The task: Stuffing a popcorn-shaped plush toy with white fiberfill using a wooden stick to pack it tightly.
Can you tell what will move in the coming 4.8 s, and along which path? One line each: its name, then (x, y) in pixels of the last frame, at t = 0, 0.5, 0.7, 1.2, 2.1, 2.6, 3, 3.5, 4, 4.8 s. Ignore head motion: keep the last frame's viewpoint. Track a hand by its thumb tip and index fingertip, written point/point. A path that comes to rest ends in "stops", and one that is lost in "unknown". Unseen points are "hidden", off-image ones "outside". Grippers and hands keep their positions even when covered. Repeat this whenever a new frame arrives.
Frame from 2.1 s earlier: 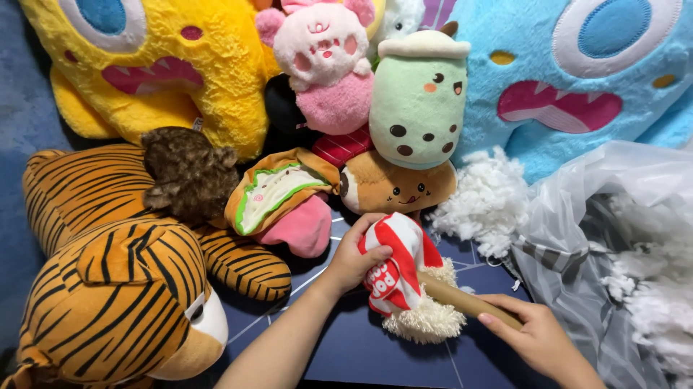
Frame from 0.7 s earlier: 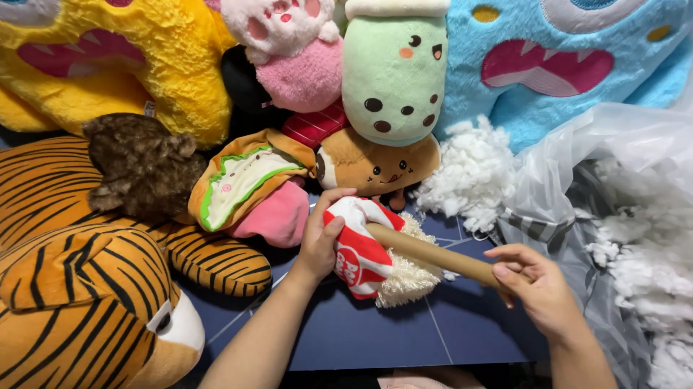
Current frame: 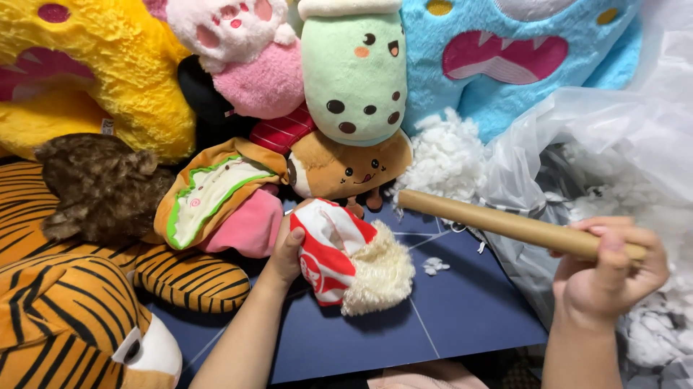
brown wooden stick: (520, 228) (434, 295) (435, 292) (435, 292) (435, 292) (435, 292) (435, 292) (435, 292) (435, 292) (504, 252)
small tuft of white fiberfill: (435, 266) (435, 266) (435, 266) (426, 236) (419, 228) (381, 243) hidden hidden hidden hidden
left hand: (303, 229)/(330, 208) (305, 226)/(340, 213) (306, 226)/(338, 210) (310, 218)/(340, 206) (304, 211)/(332, 195) (308, 226)/(339, 202) (326, 238)/(342, 203) (321, 238)/(338, 206) (308, 229)/(329, 202) (300, 216)/(325, 201)
right hand: (611, 233)/(595, 241) (436, 306)/(434, 302) (452, 274)/(450, 270) (430, 234)/(421, 218) (427, 236)/(428, 228) (376, 249)/(377, 255) (359, 247)/(367, 243) (355, 280)/(354, 268) (450, 296)/(448, 258) (608, 249)/(615, 233)

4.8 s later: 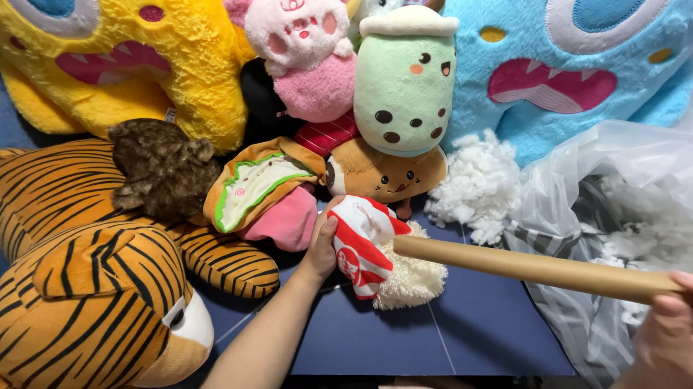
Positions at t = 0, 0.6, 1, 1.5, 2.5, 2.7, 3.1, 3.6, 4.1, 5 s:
red and white popcorn plush toy: (381, 252) (383, 254) (368, 257) (381, 254) (385, 257) (384, 260) (389, 267) (386, 260) (389, 277) (392, 283)
brown wooden stick: (536, 270) (460, 255) (402, 259) (471, 276) (480, 295) (469, 289) (462, 293) (501, 309) (466, 292) (447, 322)
left hand: (337, 215)/(360, 205) (343, 220)/(368, 209) (354, 232)/(374, 218) (342, 230)/(360, 206) (347, 228)/(362, 209) (345, 230)/(363, 212) (358, 235)/(372, 215) (350, 227)/(368, 210) (360, 238)/(382, 230) (384, 258)/(388, 227)
right hand: (643, 283)/(651, 269) (501, 254)/(502, 265) (384, 263)/(399, 278) (516, 285)/(503, 270) (515, 307)/(504, 299) (503, 298)/(491, 292) (487, 299)/(472, 288) (563, 331)/(537, 316) (496, 297)/(479, 289) (468, 327)/(457, 320)

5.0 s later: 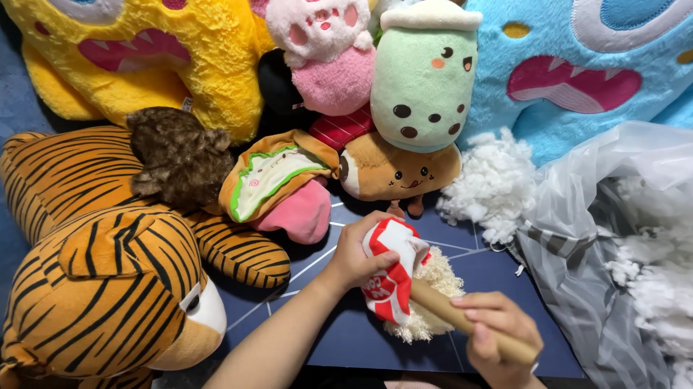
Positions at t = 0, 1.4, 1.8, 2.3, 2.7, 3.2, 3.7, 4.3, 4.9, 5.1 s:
red and white popcorn plush toy: (403, 279) (404, 261) (400, 262) (402, 249) (393, 256) (398, 251) (399, 250) (392, 241) (407, 245) (429, 260)
brown wooden stick: (466, 318) (459, 289) (457, 304) (479, 294) (456, 305) (452, 301) (442, 299) (439, 297) (468, 290) (517, 291)
left hand: (396, 253)/(399, 222) (396, 249)/(390, 212) (370, 226)/(373, 199) (383, 218)/(370, 196) (385, 225)/(373, 198) (385, 223)/(370, 195) (393, 228)/(361, 190) (384, 220)/(367, 189) (372, 218)/(388, 197) (391, 231)/(397, 209)
right hand: (479, 324)/(468, 318) (463, 304)/(456, 276) (466, 303)/(448, 291) (491, 312)/(486, 284) (468, 319)/(461, 292) (455, 312)/(456, 287) (448, 298)/(434, 281) (443, 312)/(446, 287) (480, 295)/(468, 275) (533, 302)/(523, 281)

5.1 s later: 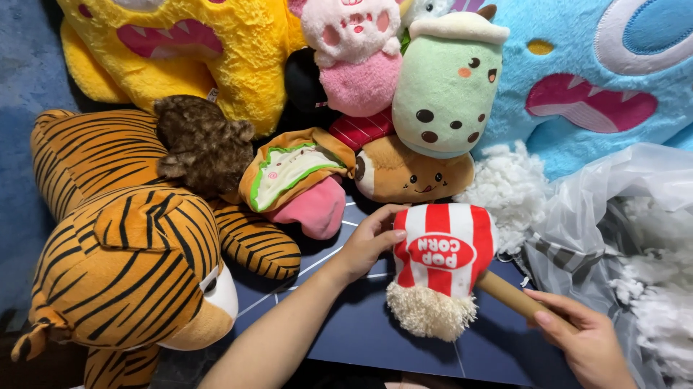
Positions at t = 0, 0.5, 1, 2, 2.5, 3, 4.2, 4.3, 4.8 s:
red and white popcorn plush toy: (440, 266) (458, 298) (433, 262) (424, 260) (411, 252) (406, 248) (417, 249) stops
brown wooden stick: (522, 304) (527, 316) (516, 298) (507, 304) (457, 310) (466, 294) (495, 263) (499, 267) (527, 274)
left hand: (404, 234)/(411, 213) (422, 306)/(437, 231) (410, 268)/(417, 216) (411, 254)/(398, 213) (406, 236)/(383, 195) (390, 224)/(379, 193) (401, 243)/(396, 205) (401, 245)/(396, 205) (399, 245)/(403, 206)
right hand: (537, 315)/(528, 295) (544, 333)/(532, 310) (543, 319)/(537, 299) (535, 325)/(529, 304) (457, 319)/(461, 303) (470, 312)/(473, 290) (529, 301)/(539, 286) (534, 306)/(544, 289) (560, 309)/(573, 290)

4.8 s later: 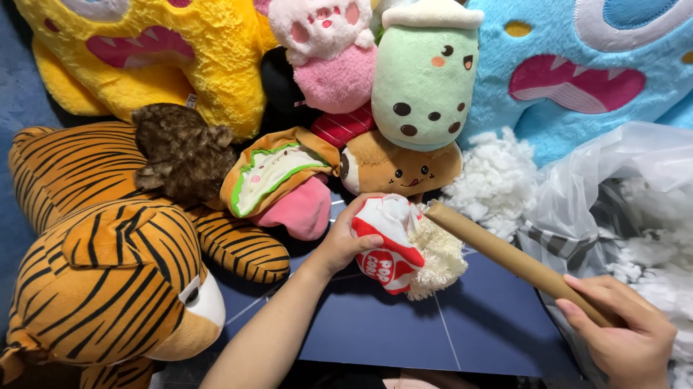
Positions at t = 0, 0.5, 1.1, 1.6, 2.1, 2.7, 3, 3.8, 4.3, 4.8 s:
red and white popcorn plush toy: (404, 246) (404, 261) (400, 252) (398, 259) (402, 242) (400, 243) (395, 243) (386, 239) (392, 252) (394, 239)
brown wooden stick: (518, 263) (472, 279) (483, 277) (459, 286) (473, 272) (466, 283) (444, 282) (465, 270) (440, 286) (463, 284)
left hand: (383, 240)/(387, 200) (397, 254)/(396, 223) (385, 239)/(387, 214) (394, 247)/(387, 227) (380, 227)/(372, 187) (376, 226)/(370, 192) (376, 220)/(365, 193) (364, 217)/(356, 188) (385, 230)/(371, 201) (373, 214)/(364, 185)
right hand: (552, 296)/(565, 276) (489, 295)/(487, 273) (510, 298)/(504, 278) (470, 306)/(469, 280) (484, 291)/(483, 274) (478, 302)/(477, 281) (448, 297)/(450, 277) (486, 286)/(481, 267) (448, 299)/(452, 282) (461, 291)/(467, 277)

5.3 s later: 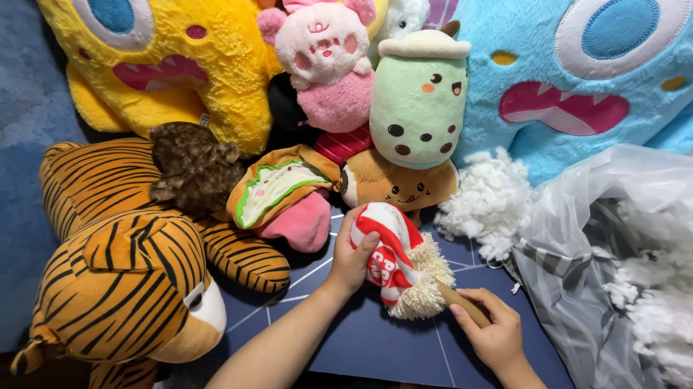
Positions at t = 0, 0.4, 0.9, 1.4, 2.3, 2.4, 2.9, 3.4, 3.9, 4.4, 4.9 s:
red and white popcorn plush toy: (397, 260) (394, 264) (391, 259) (385, 252) (392, 256) (392, 255) (393, 254) (389, 254) (383, 258) (390, 270) (386, 260)
brown wooden stick: (459, 303) (450, 296) (465, 303) (442, 294) (448, 276) (449, 275) (451, 274) (451, 275) (439, 279) (452, 290) (455, 286)
left hand: (373, 233)/(369, 210) (361, 234)/(379, 208) (377, 233)/(367, 208) (364, 234)/(357, 204) (362, 236)/(362, 212) (362, 233)/(361, 211) (379, 238)/(368, 205) (368, 230)/(363, 214) (362, 230)/(353, 221) (380, 241)/(385, 229) (361, 227)/(359, 215)
right hand: (455, 307)/(459, 295) (459, 309)/(463, 298) (478, 317)/(487, 304) (456, 311)/(458, 301) (459, 289)/(465, 278) (459, 288)/(465, 278) (459, 288)/(470, 276) (467, 298)/(486, 282) (439, 289)/(447, 285) (440, 296)/(456, 283) (470, 304)/(465, 289)

